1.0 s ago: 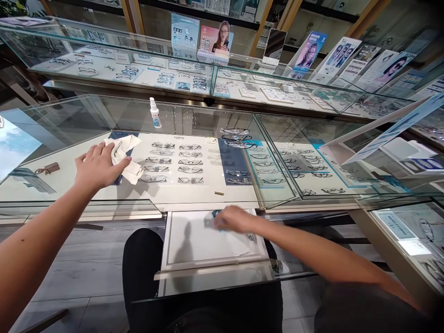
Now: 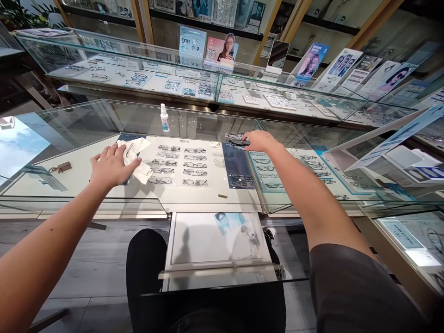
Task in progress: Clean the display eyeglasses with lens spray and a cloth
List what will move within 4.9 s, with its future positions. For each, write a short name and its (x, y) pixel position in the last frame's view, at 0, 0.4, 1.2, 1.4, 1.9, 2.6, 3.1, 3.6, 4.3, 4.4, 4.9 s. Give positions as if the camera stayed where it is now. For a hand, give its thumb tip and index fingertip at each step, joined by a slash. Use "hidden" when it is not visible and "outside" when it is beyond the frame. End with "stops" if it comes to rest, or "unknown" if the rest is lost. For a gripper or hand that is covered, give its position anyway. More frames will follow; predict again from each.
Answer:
bunch of dark-framed eyeglasses: (237, 142) (242, 149) (218, 224) (218, 194) (236, 165) (236, 167) stops
right hand: (246, 148)/(244, 141) (251, 154)/(250, 149) (230, 225)/(227, 218) (228, 197)/(227, 192) (242, 166)/(242, 162) (240, 167)/(240, 163) (242, 169)/(242, 170) (227, 184)/(227, 185) (245, 139)/(244, 143) (244, 139)/(243, 143) (242, 142)/(238, 139)

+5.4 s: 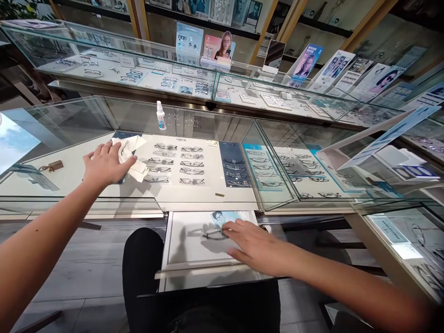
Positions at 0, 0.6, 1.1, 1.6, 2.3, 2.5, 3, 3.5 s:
white cleaning cloth: (132, 156) (132, 157) (130, 159) (131, 159) (133, 156) (129, 155) (44, 156) (46, 161)
thin dark-framed eyeglasses: (216, 234) (232, 157) stops
left hand: (135, 154)/(120, 143) (134, 155)/(119, 145) (132, 158)/(118, 146) (132, 158)/(119, 146) (129, 154)/(120, 144) (125, 154)/(111, 140) (54, 157)/(35, 136) (115, 247)/(111, 243)
right hand: (227, 252)/(221, 240) (231, 162)/(235, 154) (229, 156)/(233, 152) (228, 157)/(232, 156) (202, 216)/(204, 220) (211, 230)/(213, 238) (246, 224)/(234, 231) (218, 259)/(217, 248)

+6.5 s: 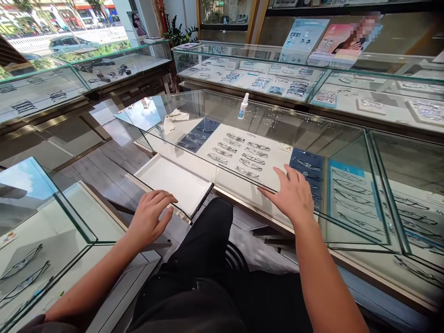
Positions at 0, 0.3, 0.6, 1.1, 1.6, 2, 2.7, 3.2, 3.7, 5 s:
white drawer with glass flap: (172, 186) (171, 188) (166, 196) (168, 202) stops
bunch of thin wire eyeglasses: (220, 156) (220, 156) (220, 156) (220, 156) (220, 156) (223, 158) (206, 165) (202, 181) (226, 149) (224, 148)
left hand: (171, 213)/(176, 210) (171, 210)/(170, 216) (163, 224)/(150, 230) (192, 185)/(190, 184) (215, 161)/(215, 161) (216, 161)/(218, 160) (200, 165)/(199, 166) (189, 181)/(190, 183) (218, 147)/(217, 149) (217, 148)/(218, 145)
right hand: (260, 185)/(275, 166) (260, 186)/(278, 167) (270, 177)/(279, 167) (282, 151)/(289, 147) (284, 152)/(292, 149) (285, 153)/(292, 149) (283, 151)/(289, 148) stops

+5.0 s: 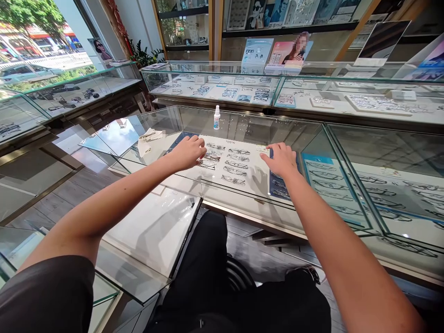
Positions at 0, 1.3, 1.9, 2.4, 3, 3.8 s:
bunch of metal-framed eyeglasses: hidden (209, 157) (210, 158) (195, 170) (182, 199) (212, 145)
left hand: (199, 162)/(200, 158) (205, 162)/(206, 158) (210, 161)/(210, 161) (191, 174)/(191, 174) (171, 194)/(169, 197) (208, 145)/(207, 146)

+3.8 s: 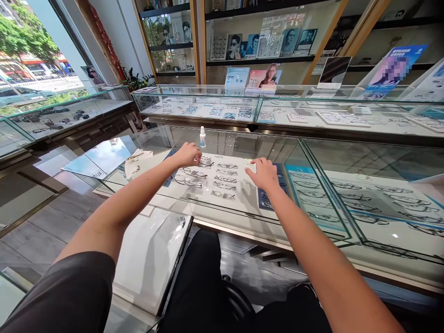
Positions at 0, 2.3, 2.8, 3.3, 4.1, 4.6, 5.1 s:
thin metal eyeglasses: hidden hidden hidden (184, 191) (209, 156) (209, 154) (203, 153)

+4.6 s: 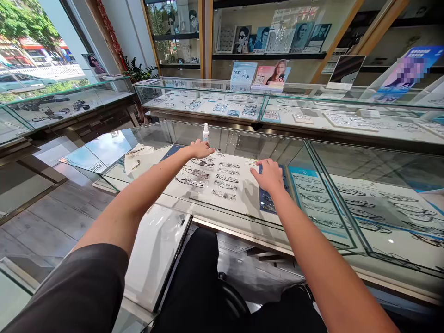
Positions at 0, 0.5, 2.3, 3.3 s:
bunch of slim eyeglasses: (163, 172) (163, 172) (159, 182) (161, 167)
left hand: (215, 150)/(211, 154) (165, 235)/(164, 232) (157, 185)/(155, 183) (155, 169)/(154, 168)

